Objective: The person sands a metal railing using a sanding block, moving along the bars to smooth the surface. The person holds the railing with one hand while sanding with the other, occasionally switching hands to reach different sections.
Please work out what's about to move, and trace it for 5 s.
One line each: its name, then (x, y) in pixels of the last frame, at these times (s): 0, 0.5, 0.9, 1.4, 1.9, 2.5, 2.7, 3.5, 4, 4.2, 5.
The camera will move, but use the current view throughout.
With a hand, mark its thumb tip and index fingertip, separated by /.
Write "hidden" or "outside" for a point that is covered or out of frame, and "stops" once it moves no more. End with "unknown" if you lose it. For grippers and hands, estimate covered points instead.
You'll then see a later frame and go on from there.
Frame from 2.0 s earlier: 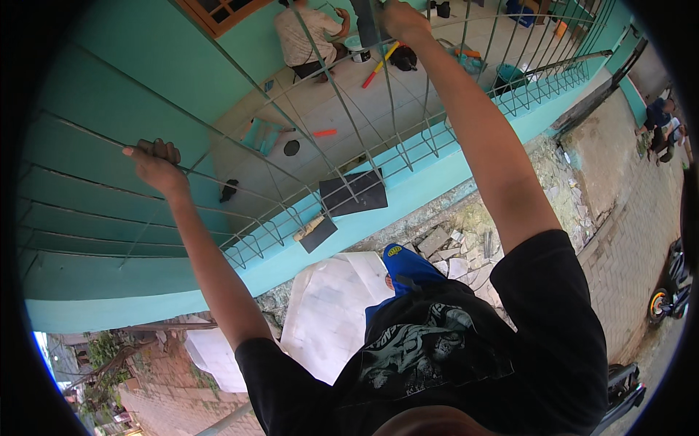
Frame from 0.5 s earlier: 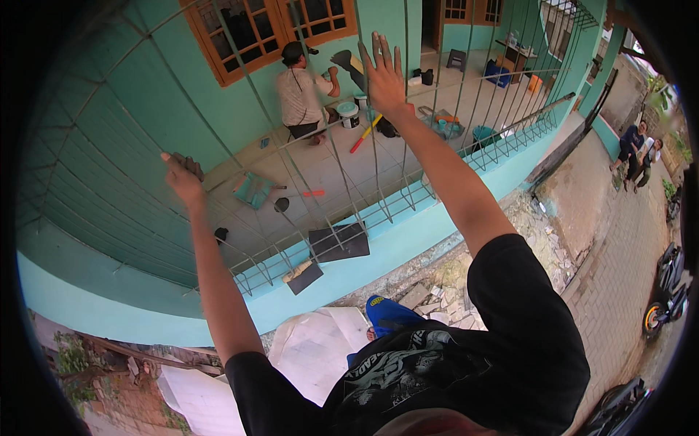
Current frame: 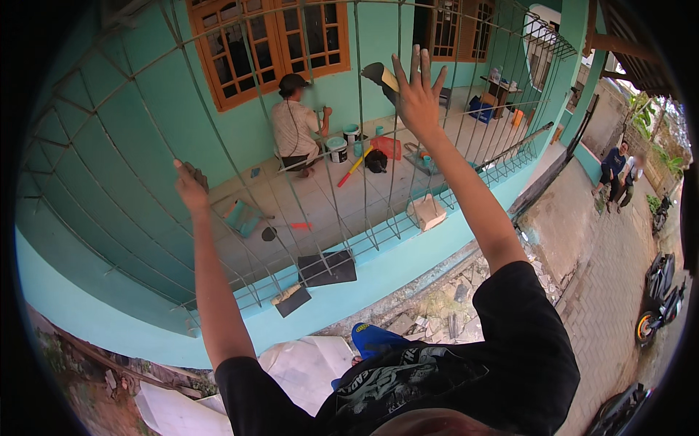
folded black sandpaper with yellow backing: (381, 78) (369, 106) (360, 110) (359, 109) (359, 109) (354, 109) (358, 107) (363, 104) stops
right hand: (401, 87)/(395, 58) (364, 107)/(369, 110) (372, 132)/(368, 116) (363, 123)/(366, 115) (360, 116)/(366, 116) (362, 120)/(360, 116) (363, 120)/(366, 114) (373, 121)/(364, 104) (373, 116)/(371, 108) stops

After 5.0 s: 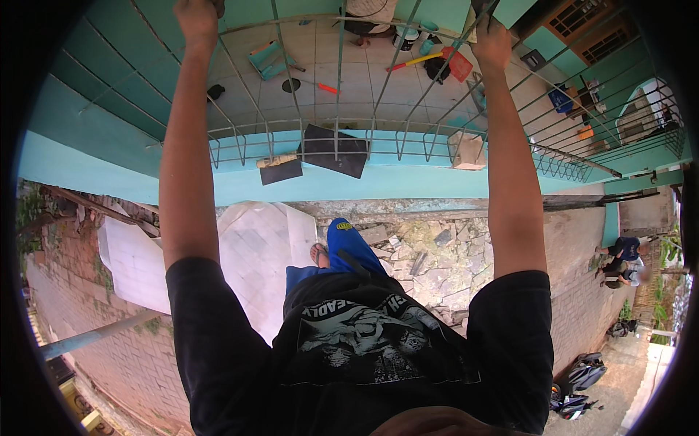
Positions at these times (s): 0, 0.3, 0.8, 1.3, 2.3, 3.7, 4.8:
folded black sandpaper with yellow backing: (479, 13) (480, 12) (480, 12) (480, 11) (483, 10) outside hidden
right hand: (482, 27)/(483, 17) (483, 28)/(484, 14) (482, 31)/(483, 12) (481, 28)/(483, 12) (482, 28)/(485, 15) outside unknown

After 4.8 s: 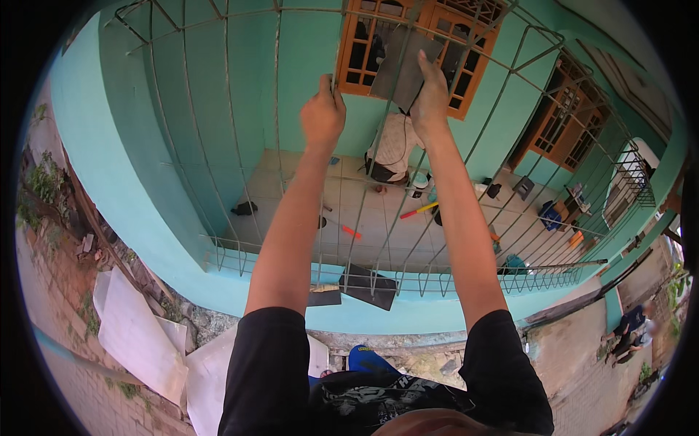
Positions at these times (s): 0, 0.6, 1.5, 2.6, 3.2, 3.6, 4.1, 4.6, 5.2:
folded black sandpaper with yellow backing: (404, 68) (395, 62) (391, 56) (386, 63) (381, 82) (377, 103) (372, 118) (371, 127) (399, 82)
right hand: (426, 55)/(417, 50) (411, 36)/(393, 46) (406, 32)/(394, 49) (407, 32)/(396, 53) (399, 58)/(389, 73) (392, 81)/(384, 94) (385, 101)/(381, 111) (383, 109)/(378, 118) (418, 52)/(393, 65)

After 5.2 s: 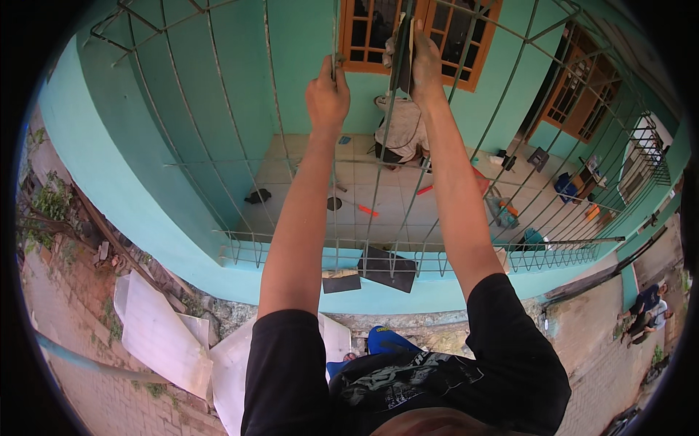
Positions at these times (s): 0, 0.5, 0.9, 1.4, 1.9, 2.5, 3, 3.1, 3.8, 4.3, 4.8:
folded black sandpaper with yellow backing: (405, 57) (406, 51) (401, 79) (394, 109) (386, 134) (386, 141) (395, 47) (389, 40) (392, 28) (387, 48) (380, 86)
right hand: (423, 24)/(397, 39) (416, 17)/(407, 33) (410, 46)/(402, 65) (402, 78)/(398, 95) (401, 100)/(391, 120) (397, 108)/(385, 126) (408, 26)/(407, 33) (403, 18)/(405, 23) (402, 7)/(407, 11) (394, 34)/(397, 41) (386, 78)/(391, 79)

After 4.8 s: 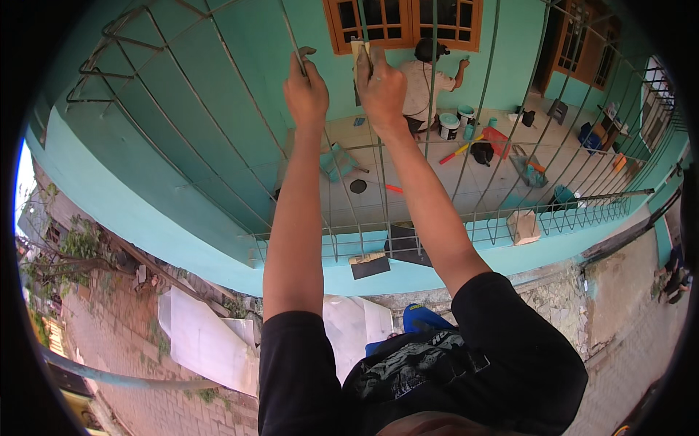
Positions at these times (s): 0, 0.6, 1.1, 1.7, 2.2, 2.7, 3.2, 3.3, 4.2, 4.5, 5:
folded black sandpaper with yellow backing: (359, 65) (368, 100) (371, 104) (435, 242) (457, 271) (450, 263) (411, 253) (408, 254) (330, 153) (360, 112) (368, 119)
left hand: (305, 60)/(315, 52) (307, 56)/(316, 52) (306, 56)/(310, 45) (304, 57)/(306, 46) (304, 60)/(312, 57) (332, 116)/(312, 106) (428, 275)/(418, 267) (417, 270)/(413, 269) (337, 173)/(317, 158) (360, 126)/(341, 111) (365, 119)/(357, 117)
right hand: (362, 56)/(369, 55) (369, 87)/(376, 90) (375, 82)/(381, 87) (456, 217)/(437, 222) (456, 247)/(453, 256) (448, 246)/(444, 249) (412, 259)/(410, 249) (412, 257)/(408, 251) (446, 219)/(437, 225) (479, 215)/(469, 222) (542, 163)/(550, 152)

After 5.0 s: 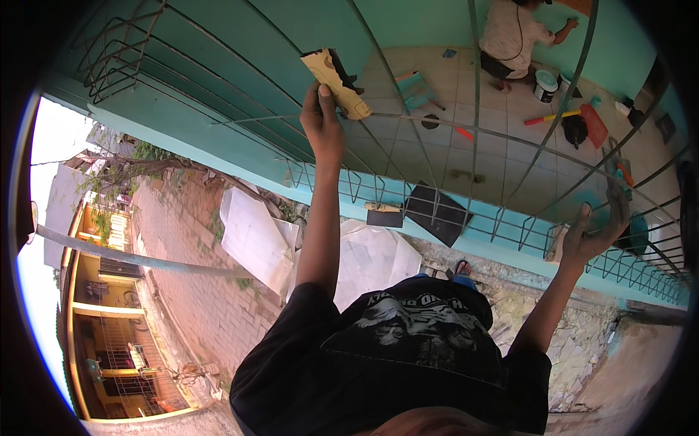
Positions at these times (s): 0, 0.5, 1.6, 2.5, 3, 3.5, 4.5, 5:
folded black sandpaper with yellow backing: (336, 84) (336, 81) outside (334, 83) (328, 74) stops
left hand: (323, 89)/(331, 80) (325, 83)/(338, 91) outside (336, 90)/(336, 87) (353, 101)/(346, 93) (349, 96)/(346, 92) stops
right hand: (585, 202)/(607, 190) (574, 164)/(599, 150) (575, 170)/(600, 152) stops

